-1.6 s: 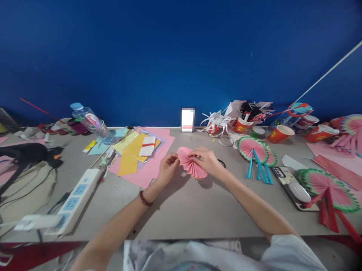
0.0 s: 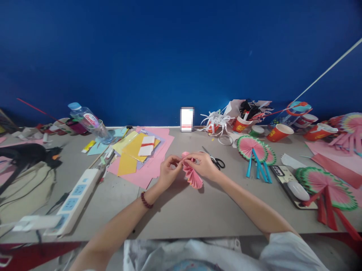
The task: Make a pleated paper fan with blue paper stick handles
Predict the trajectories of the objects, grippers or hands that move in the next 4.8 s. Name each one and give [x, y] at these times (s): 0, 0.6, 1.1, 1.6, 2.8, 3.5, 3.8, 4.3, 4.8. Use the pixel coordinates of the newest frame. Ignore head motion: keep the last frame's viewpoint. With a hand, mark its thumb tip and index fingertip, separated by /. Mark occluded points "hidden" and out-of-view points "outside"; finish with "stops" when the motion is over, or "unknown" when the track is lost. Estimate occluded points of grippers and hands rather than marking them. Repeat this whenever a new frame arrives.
pink pleated paper fan with yellow rim: [191, 169] [190, 171] [189, 168] [187, 166] [185, 152] [183, 149] [182, 153] stops
left hand: [182, 162]/[181, 163] [184, 161]/[183, 163] [186, 162]/[185, 162] [183, 161]/[183, 162] [176, 152]/[178, 155] [180, 156]/[179, 150] stops
right hand: [187, 160]/[182, 162] [186, 162]/[185, 163] [187, 158]/[186, 158] [187, 159]/[185, 158] [195, 147]/[193, 144] [192, 150]/[194, 140] [192, 150]/[193, 138] [194, 149]/[194, 147] [194, 149]/[192, 147]

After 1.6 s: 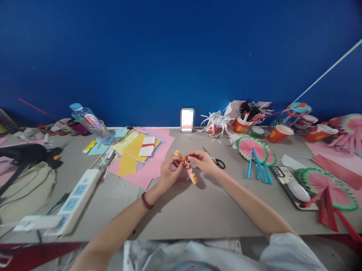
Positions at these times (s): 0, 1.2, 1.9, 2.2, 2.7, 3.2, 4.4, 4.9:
pink pleated paper fan with yellow rim: [187, 166] [185, 153] [184, 150] [183, 153] [181, 153] stops
left hand: [184, 162]/[184, 163] [176, 152]/[179, 155] [180, 156]/[179, 150] [180, 156]/[181, 153] [179, 156]/[180, 153] [179, 156]/[179, 153] [175, 152]/[176, 149] [169, 149]/[175, 148]
right hand: [187, 160]/[185, 158] [195, 148]/[193, 144] [192, 150]/[194, 141] [193, 150]/[194, 139] [194, 149]/[194, 148] [194, 149]/[193, 147] [190, 159]/[183, 156] [194, 155]/[188, 155]

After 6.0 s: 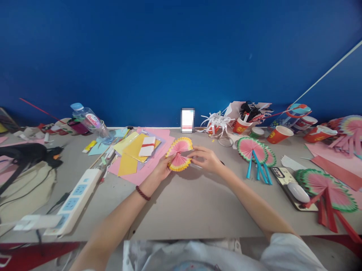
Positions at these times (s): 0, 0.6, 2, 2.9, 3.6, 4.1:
right hand: [193, 159]/[187, 158] [196, 151]/[194, 151] [198, 154]/[192, 150] [199, 151]/[192, 150] [196, 150]/[197, 146] [197, 151]/[193, 152]

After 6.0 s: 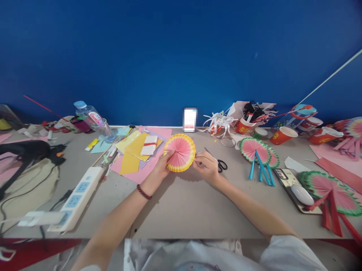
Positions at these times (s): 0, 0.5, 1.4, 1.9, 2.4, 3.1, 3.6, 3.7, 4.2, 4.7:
pink pleated paper fan with yellow rim: [179, 153] [179, 152] [178, 152] [180, 154] [181, 155] [183, 156] [183, 158] [183, 158] stops
left hand: [175, 149]/[176, 147] [174, 149]/[175, 146] [174, 150]/[173, 146] [178, 152]/[174, 148] [180, 154]/[177, 150] [183, 156]/[179, 152] [183, 155]/[179, 153] [183, 155]/[179, 154] [185, 158]/[180, 155] [186, 158]/[181, 155]
right hand: [195, 160]/[193, 163] [194, 159]/[192, 162] [195, 159]/[191, 158] [189, 161]/[187, 154] [189, 161]/[187, 154] [191, 158]/[190, 158] [191, 158]/[191, 160] stops

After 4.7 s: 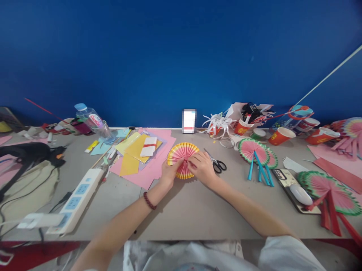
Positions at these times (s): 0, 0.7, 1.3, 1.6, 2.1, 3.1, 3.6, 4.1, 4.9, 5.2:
left hand: [185, 159]/[180, 157] [179, 156]/[182, 155] [177, 154]/[176, 156] [177, 155]/[176, 158] [175, 156]/[170, 161] [173, 153]/[173, 154] stops

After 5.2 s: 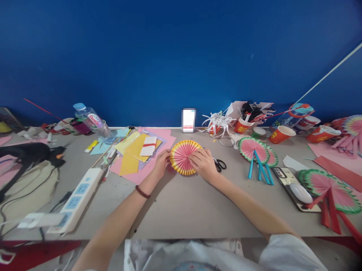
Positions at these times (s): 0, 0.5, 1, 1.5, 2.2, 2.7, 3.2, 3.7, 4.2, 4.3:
pink pleated paper fan with yellow rim: [186, 157] [185, 159] [186, 158] [186, 159] [186, 157] [188, 156] [207, 144] [204, 149] stops
left hand: [172, 153]/[173, 153] [172, 156]/[172, 156] [174, 155]/[173, 157] [172, 155]/[170, 160] [181, 158]/[182, 155] [181, 157]/[181, 156] [174, 155]/[175, 153] [157, 150]/[156, 143] [156, 146]/[157, 147] [155, 144]/[156, 147]
right hand: [190, 158]/[188, 159] [189, 160]/[188, 160] [190, 159]/[188, 160] [189, 161]/[187, 160] [191, 158]/[188, 159] [194, 155]/[191, 157] [212, 144]/[210, 145] [209, 147]/[207, 150] [187, 153]/[186, 155] [181, 154]/[181, 156]

